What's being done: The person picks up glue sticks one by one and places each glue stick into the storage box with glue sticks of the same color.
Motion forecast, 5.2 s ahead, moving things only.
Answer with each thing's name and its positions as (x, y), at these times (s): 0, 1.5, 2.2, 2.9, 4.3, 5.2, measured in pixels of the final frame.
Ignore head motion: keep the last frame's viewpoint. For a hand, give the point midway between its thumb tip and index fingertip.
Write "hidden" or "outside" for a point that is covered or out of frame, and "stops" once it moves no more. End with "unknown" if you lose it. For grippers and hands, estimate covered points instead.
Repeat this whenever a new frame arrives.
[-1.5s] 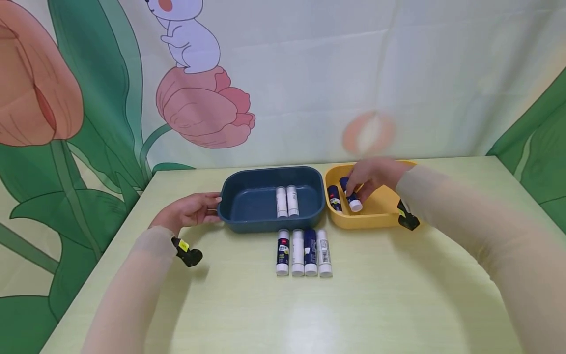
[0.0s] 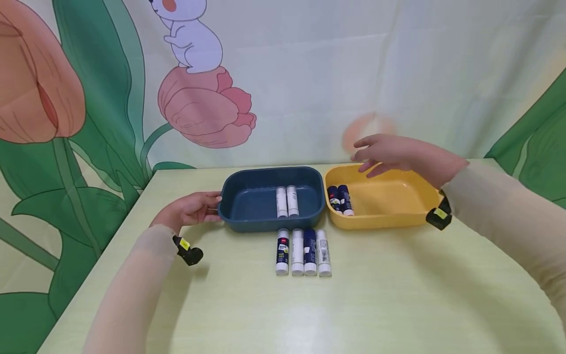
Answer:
white glue stick: (324, 253) (324, 253) (327, 253) (329, 252) (328, 162) (306, 181)
right hand: (338, 158) (314, 235) (311, 237) (314, 236) (312, 154) (295, 174)

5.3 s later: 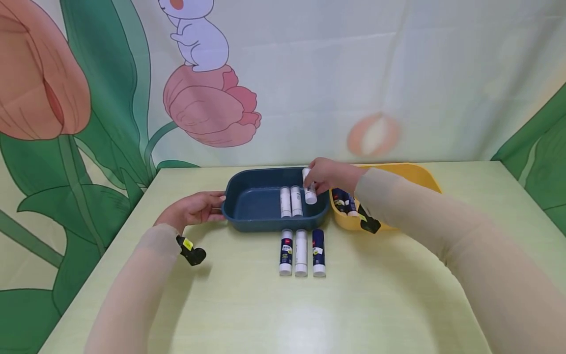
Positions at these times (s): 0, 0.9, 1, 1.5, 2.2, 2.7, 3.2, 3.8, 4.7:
white glue stick: (309, 186) (302, 204) stops
navy glue stick: (318, 253) (318, 253) (318, 253) (318, 253) (318, 253) (319, 252) (321, 253) (326, 250) (373, 156)
right hand: (298, 178) (291, 196) (291, 197) (295, 176) (315, 227) (305, 234) (307, 236) (311, 230) (349, 150)

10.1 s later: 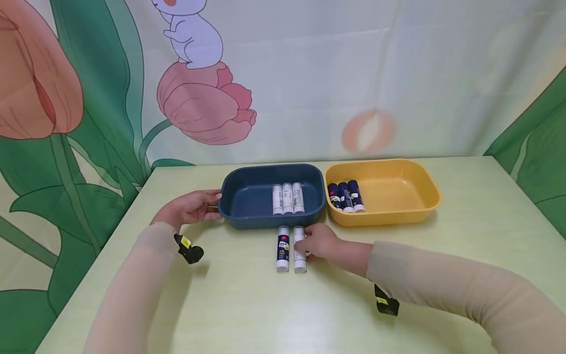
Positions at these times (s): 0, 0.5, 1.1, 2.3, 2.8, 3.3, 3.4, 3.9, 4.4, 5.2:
white glue stick: (300, 250) (301, 248) (304, 237) (298, 146) (298, 179) (306, 197) (308, 199) (308, 202) (304, 202) (298, 198)
right hand: (292, 233) (291, 233) (293, 222) (286, 144) (288, 174) (292, 187) (293, 189) (295, 194) (292, 193) (306, 146)

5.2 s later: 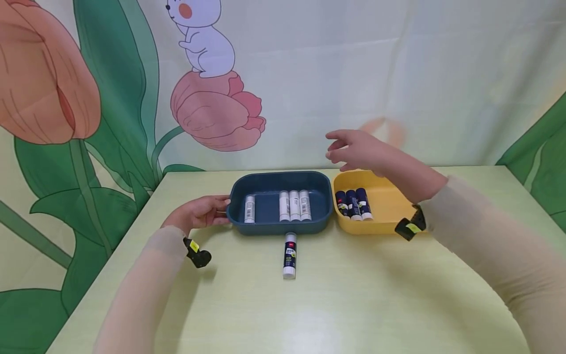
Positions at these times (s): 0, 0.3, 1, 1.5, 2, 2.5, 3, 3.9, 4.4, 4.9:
navy glue stick with white cap: (290, 256) (290, 256) (290, 256) (290, 256) (280, 256) (280, 257) (282, 256) (311, 235) (343, 206) (367, 181)
right hand: (314, 152) (326, 156) (304, 221) (288, 241) (280, 238) (274, 244) (273, 241) (301, 217) (327, 194) (348, 171)

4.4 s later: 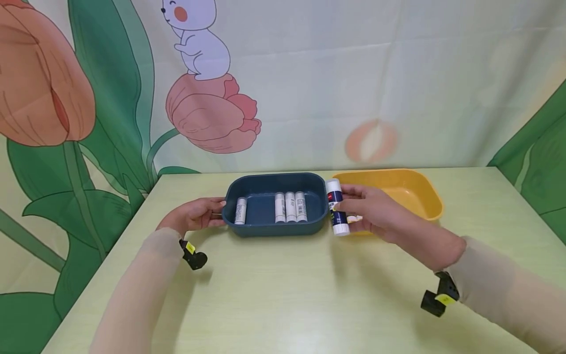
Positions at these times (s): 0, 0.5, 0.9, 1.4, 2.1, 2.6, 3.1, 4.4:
navy glue stick with white cap: (337, 207) (361, 182) (376, 158) (380, 159) (378, 200) (372, 203) stops
right hand: (322, 195) (342, 173) (356, 152) (359, 155) (357, 195) (353, 200) (350, 200) (361, 191)

